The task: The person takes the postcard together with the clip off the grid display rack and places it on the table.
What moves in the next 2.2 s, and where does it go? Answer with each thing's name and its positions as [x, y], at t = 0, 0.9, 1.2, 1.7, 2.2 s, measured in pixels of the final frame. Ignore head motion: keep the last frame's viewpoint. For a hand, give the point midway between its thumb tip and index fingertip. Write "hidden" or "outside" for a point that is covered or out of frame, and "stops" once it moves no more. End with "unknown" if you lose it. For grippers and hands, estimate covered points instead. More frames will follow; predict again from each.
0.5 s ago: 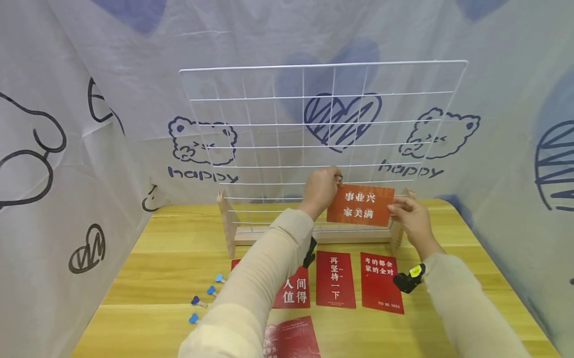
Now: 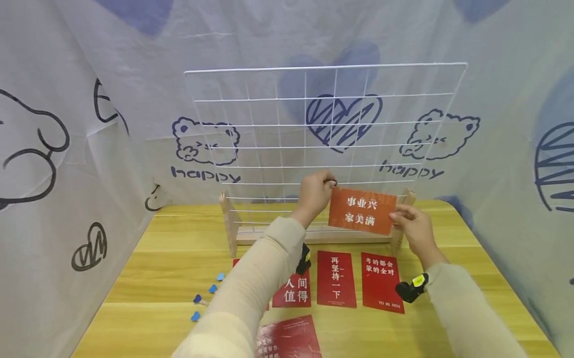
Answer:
orange-red postcard with white Chinese text: [362, 211] [358, 230] [358, 238] [355, 251] [356, 264]
small clip with dark top: [334, 185] [318, 208] [309, 217] [294, 230] [279, 247]
left hand: [330, 181] [314, 203] [306, 211] [291, 223] [276, 240]
right hand: [383, 209] [380, 227] [380, 234] [379, 245] [380, 257]

